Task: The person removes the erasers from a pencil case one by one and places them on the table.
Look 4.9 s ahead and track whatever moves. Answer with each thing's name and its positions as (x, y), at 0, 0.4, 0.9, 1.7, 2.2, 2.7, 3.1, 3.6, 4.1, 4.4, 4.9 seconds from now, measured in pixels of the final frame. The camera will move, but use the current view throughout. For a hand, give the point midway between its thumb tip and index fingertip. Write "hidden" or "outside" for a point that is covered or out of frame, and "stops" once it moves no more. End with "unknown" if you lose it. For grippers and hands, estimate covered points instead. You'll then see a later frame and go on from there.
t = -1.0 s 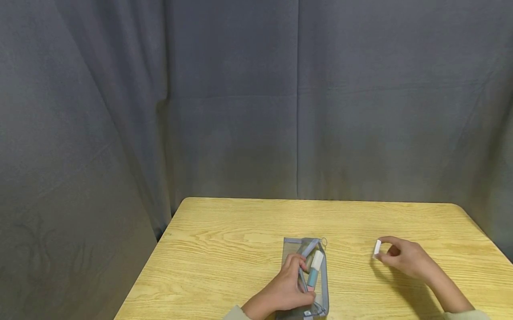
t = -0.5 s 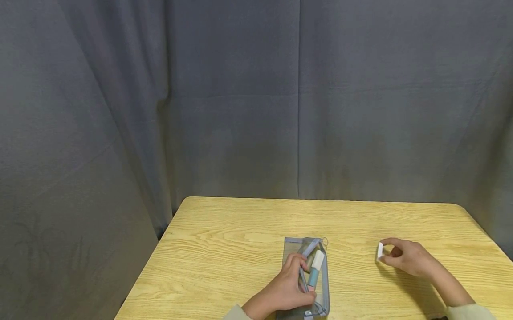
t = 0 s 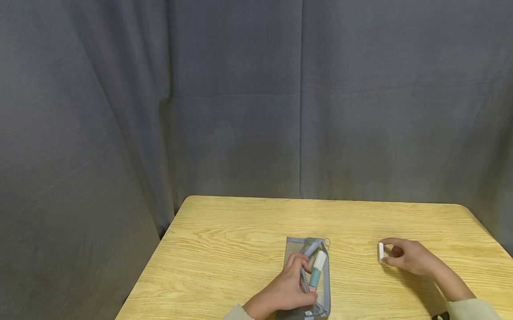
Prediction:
right hand: (374, 246) (375, 246) (374, 242) (353, 242) (341, 246) (333, 248) (328, 251) (323, 252) (319, 253) (316, 252) (315, 252)

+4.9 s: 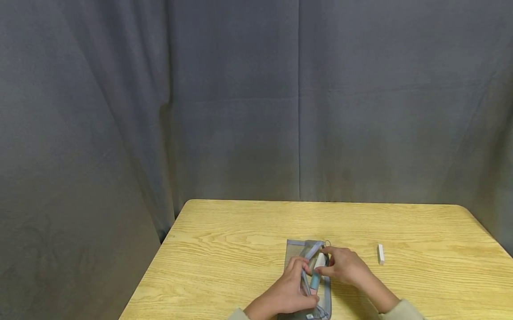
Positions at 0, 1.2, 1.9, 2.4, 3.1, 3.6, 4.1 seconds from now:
wide white eraser: (320, 261) (321, 261) (329, 257) (338, 254) (361, 253) (379, 251) (391, 253)
right hand: (315, 254) (316, 255) (324, 252) (332, 249) (354, 247) (371, 246) (383, 246)

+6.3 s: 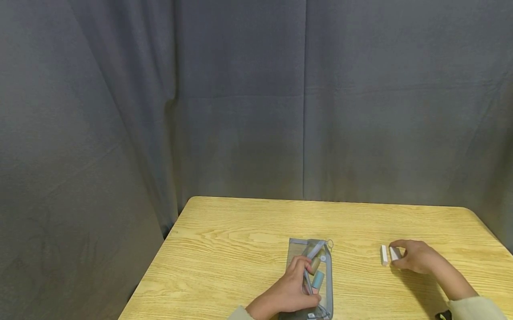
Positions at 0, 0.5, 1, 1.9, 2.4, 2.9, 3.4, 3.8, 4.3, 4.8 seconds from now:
right hand: (384, 248) (379, 239) (367, 242) (342, 257) (331, 264) (324, 268) (318, 272) stops

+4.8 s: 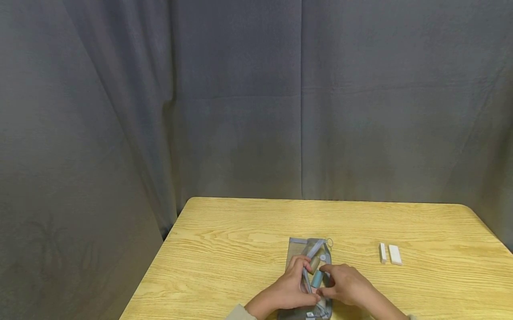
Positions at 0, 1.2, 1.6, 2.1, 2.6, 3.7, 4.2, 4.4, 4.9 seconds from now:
light blue eraser: (317, 279) (317, 279) (317, 279) (319, 277) (321, 277) (340, 264) (357, 267) (362, 269) (370, 272)
right hand: (316, 274) (314, 276) (314, 275) (317, 273) (318, 272) (336, 260) (351, 263) (356, 264) (364, 267)

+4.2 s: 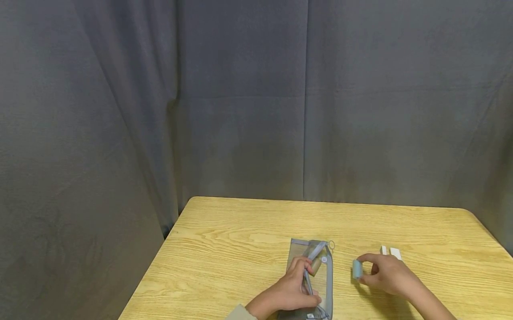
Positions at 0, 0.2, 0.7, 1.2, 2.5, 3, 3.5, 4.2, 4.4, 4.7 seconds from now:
light blue eraser: (358, 269) (362, 271) (370, 274) (376, 277) (394, 282) (398, 283) stops
right hand: (352, 265) (357, 266) (365, 269) (371, 271) (388, 274) (390, 276) (391, 278) (385, 271) (383, 269) (375, 266)

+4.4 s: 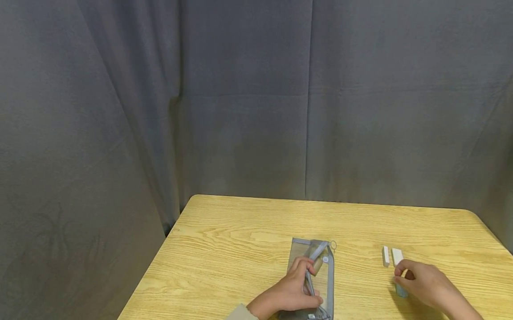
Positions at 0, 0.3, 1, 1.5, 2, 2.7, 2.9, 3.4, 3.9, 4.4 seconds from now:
right hand: (385, 270) (376, 267) (359, 260) (350, 260) (341, 261) (329, 259) (326, 259) (319, 259) (317, 259) (314, 259)

